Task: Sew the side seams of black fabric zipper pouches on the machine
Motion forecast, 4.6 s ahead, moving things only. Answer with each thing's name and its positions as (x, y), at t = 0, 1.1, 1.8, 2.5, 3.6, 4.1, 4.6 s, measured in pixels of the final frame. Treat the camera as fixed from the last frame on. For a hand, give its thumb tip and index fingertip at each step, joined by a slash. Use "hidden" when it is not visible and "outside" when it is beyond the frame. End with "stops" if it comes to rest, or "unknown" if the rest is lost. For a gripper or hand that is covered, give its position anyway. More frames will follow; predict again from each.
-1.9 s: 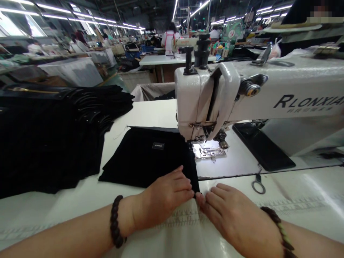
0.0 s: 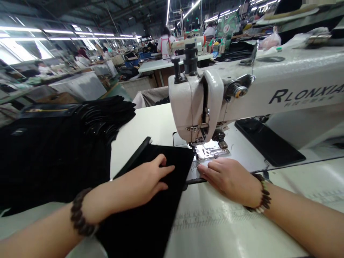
black fabric zipper pouch: (148, 201) (175, 222) (176, 253) (174, 238) (172, 251) (172, 214) (173, 190)
left hand: (166, 179)/(178, 166) outside outside outside unknown
right hand: (202, 174)/(200, 170) outside outside outside outside unknown

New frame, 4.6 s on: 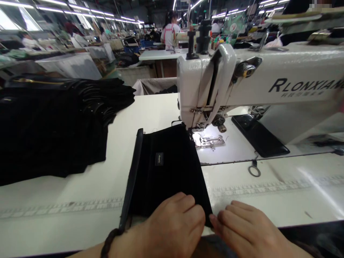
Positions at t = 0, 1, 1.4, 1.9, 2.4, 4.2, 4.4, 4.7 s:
black fabric zipper pouch: (169, 171) (167, 130) (166, 119) (164, 117) (154, 178) (157, 177) (157, 165) (157, 153)
left hand: (200, 230)/(197, 230) (187, 156)/(189, 157) (184, 142)/(186, 144) (180, 135)/(180, 137) (182, 212)/(187, 201) (195, 204)/(201, 189) (195, 188)/(198, 174) (190, 175)/(197, 164)
right hand: (235, 227)/(220, 231) (197, 155)/(197, 162) (197, 150)/(194, 152) (196, 150)/(194, 152) (221, 213)/(206, 190) unknown

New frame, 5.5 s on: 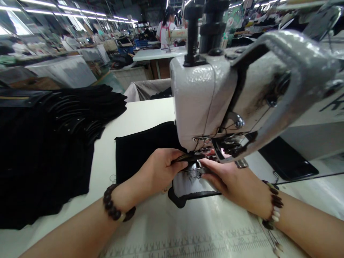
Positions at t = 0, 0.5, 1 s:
black fabric zipper pouch: (150, 152) (153, 161) (152, 153)
left hand: (185, 162)/(189, 165) (187, 193)/(196, 177) (185, 176)/(194, 166)
right hand: (207, 168)/(204, 164) (211, 200)/(206, 182) (204, 180)/(200, 167)

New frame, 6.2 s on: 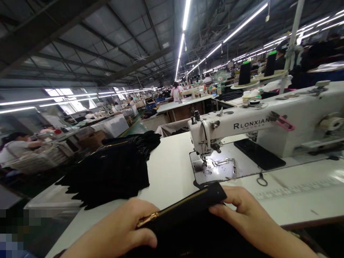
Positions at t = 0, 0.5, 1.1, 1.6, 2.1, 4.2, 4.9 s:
black fabric zipper pouch: (185, 226) (189, 224) (185, 223) (185, 224) (179, 224) (188, 185) (190, 186)
left hand: (158, 242)/(160, 226) (193, 200)/(194, 191) (192, 187)/(192, 190) (190, 184)/(189, 192) (184, 191)/(182, 199) unknown
right hand: (210, 208)/(205, 217) (206, 203)/(213, 215) (206, 199)/(214, 213) (204, 195)/(216, 206) (213, 230)/(198, 229) (213, 178)/(212, 180) (214, 179)/(210, 182)

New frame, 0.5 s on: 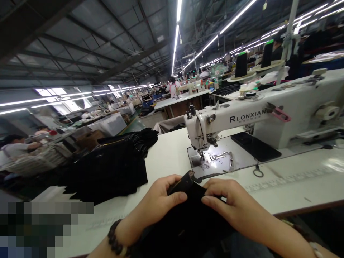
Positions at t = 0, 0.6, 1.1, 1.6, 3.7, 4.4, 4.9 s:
black fabric zipper pouch: (185, 219) (181, 217) (182, 218) (175, 219) (186, 180) stops
left hand: (189, 195)/(191, 186) (188, 182)/(188, 185) (186, 179)/(185, 187) (180, 187)/(178, 195) unknown
right hand: (202, 197)/(209, 208) (202, 193)/(210, 206) (201, 190)/(212, 200) (209, 223)/(193, 223) (211, 172)/(209, 174) stops

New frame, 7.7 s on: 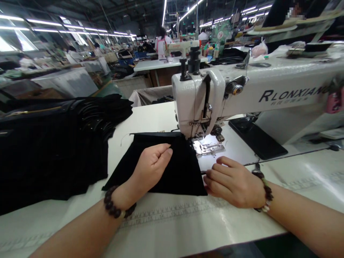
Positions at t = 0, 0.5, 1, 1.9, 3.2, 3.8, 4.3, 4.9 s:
black fabric zipper pouch: (159, 165) (156, 164) (156, 163) (158, 163) (157, 164) (156, 146) (155, 133) (154, 134)
left hand: (171, 148)/(169, 161) (186, 178)/(197, 173) (193, 193)/(198, 190) (195, 191)/(201, 187) (199, 197)/(202, 194) (188, 169)/(194, 166) (185, 151)/(187, 151) (184, 145)/(185, 146)
right hand: (207, 185)/(206, 183) (209, 200)/(206, 200) (210, 203)/(215, 208) (212, 201)/(214, 199) (213, 206)/(206, 196) (202, 179)/(198, 167) (198, 168)/(196, 160) (198, 168)/(196, 160)

